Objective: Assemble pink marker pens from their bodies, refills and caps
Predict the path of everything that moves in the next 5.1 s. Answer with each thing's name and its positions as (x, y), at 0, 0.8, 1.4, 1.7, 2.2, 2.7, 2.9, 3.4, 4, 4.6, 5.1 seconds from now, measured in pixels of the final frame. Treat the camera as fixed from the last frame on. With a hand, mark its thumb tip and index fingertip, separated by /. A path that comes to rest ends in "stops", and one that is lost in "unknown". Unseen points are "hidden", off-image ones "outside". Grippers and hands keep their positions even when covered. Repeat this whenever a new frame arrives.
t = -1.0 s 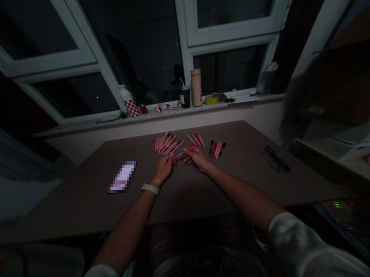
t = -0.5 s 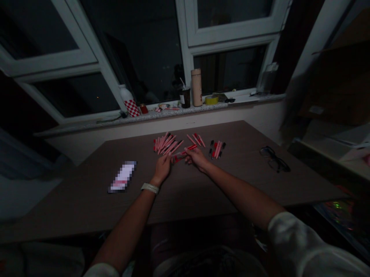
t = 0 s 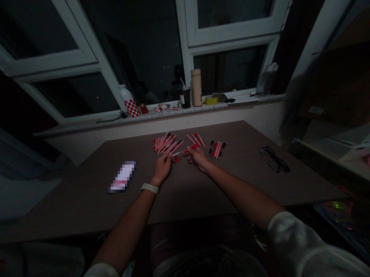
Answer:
red pen cap: (195, 146) (197, 148) (193, 150) (193, 151) (193, 151) (191, 150) stops
clear pen refill: (176, 155) hidden hidden hidden (184, 163) stops
left hand: (172, 154)/(173, 162) (178, 161)/(177, 160) (179, 164)/(179, 163) (179, 164)/(179, 164) (180, 166)/(180, 164) (178, 163)/(180, 163) (178, 162)/(178, 163) (179, 163)/(181, 163) (178, 164)/(177, 164) (168, 155)/(169, 158) (162, 155)/(164, 156)
right hand: (186, 146)/(188, 150) (190, 149)/(191, 151) (186, 153)/(189, 154) (186, 153)/(188, 154) (186, 153)/(189, 153) (185, 154)/(187, 154) (185, 154)/(187, 155) (185, 155)/(186, 157) (183, 158)/(185, 159) (187, 156)/(191, 155) (187, 158)/(189, 156)

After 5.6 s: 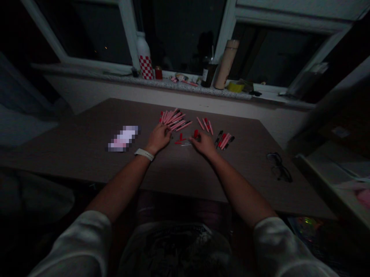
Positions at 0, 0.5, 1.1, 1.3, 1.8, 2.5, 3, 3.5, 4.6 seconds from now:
left hand: (171, 132)/(171, 131) (177, 139)/(177, 138) (177, 140)/(178, 140) (176, 139)/(177, 140) (175, 137)/(175, 137) (175, 136)/(177, 131) (175, 138)/(176, 138) (182, 141)/(183, 140) (185, 143)/(185, 142)
right hand: (190, 139)/(194, 139) (194, 130)/(197, 132) (195, 129)/(197, 133) stops

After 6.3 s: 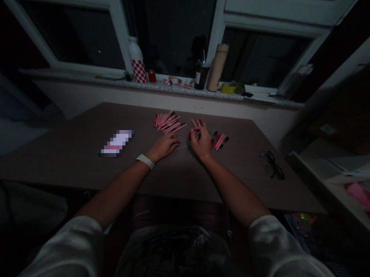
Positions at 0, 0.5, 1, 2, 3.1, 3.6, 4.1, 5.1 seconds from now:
left hand: (180, 144)/(181, 144) (178, 145)/(180, 144) (177, 136)/(178, 135) (175, 134)/(175, 132) (173, 139)/(175, 137) (176, 136)/(179, 135) (175, 136)/(178, 135) (179, 139)/(180, 136)
right hand: (192, 130)/(192, 132) (193, 131)/(192, 132) (186, 135)/(185, 133) (183, 136)/(181, 135) (185, 135)/(183, 134) (183, 138)/(180, 136) (183, 137)/(181, 135) (183, 135)/(182, 139)

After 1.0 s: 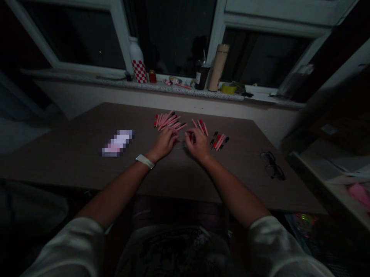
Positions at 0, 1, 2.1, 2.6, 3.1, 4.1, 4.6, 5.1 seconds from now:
left hand: (177, 136)/(178, 136) (175, 134)/(176, 132) (174, 139)/(175, 137) (176, 137)/(179, 135) (175, 136)/(178, 135) (179, 139)/(180, 137) (177, 136)/(178, 134) (168, 130)/(169, 129)

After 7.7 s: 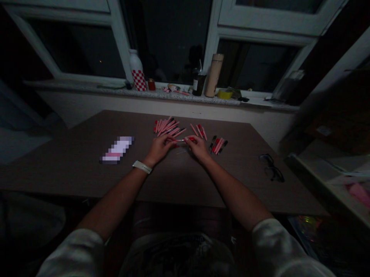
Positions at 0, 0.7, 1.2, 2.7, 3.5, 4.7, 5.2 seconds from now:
pink pen body: (188, 139) (187, 140) (181, 139) (158, 140) (158, 141) (157, 136) (157, 137)
red ink refill: hidden hidden hidden (174, 147) (173, 149) (170, 137) (178, 137)
left hand: (176, 142)/(175, 141) (177, 142)/(173, 142) (175, 140)/(176, 135) (171, 147)/(171, 145) (173, 149)/(171, 147) (169, 137)/(170, 136) (169, 137)/(171, 137)
right hand: (184, 138)/(185, 140) (183, 139)/(184, 141) (181, 141)/(182, 141) (190, 138)/(193, 137) (189, 139)/(192, 137) (189, 140)/(191, 138) (191, 143)/(189, 139)

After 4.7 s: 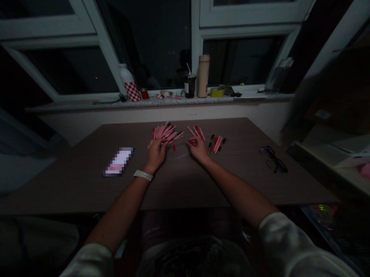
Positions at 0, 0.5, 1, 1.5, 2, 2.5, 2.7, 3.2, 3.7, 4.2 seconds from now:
pink pen body: (155, 144) (155, 144) (158, 144) (161, 144) (161, 149) (158, 144) (159, 143) (162, 143) (166, 145) (166, 147)
red pen cap: (193, 142) (192, 142) (185, 147) hidden hidden hidden hidden hidden hidden hidden
red ink refill: (168, 142) (175, 142) (173, 144) hidden hidden hidden hidden hidden hidden hidden
clear pen refill: (181, 156) (181, 156) (181, 156) (181, 156) (180, 157) (172, 142) (173, 141) (174, 143) hidden hidden
left hand: (167, 142)/(168, 142) (167, 143)/(169, 142) (170, 144)/(169, 142) (176, 148)/(172, 144) (177, 156)/(177, 155) (168, 143)/(168, 143) (167, 142)/(168, 141) (168, 143)/(169, 142) (173, 145)/(172, 145) (172, 145)/(173, 148)
right hand: (188, 143)/(189, 141) (190, 145)/(187, 142) (183, 149)/(179, 147) (182, 146)/(176, 140) (188, 140)/(185, 140) (186, 141)/(185, 142) (185, 142)/(184, 142) (184, 144)/(182, 144) (179, 148)/(179, 148) (177, 151)/(174, 145)

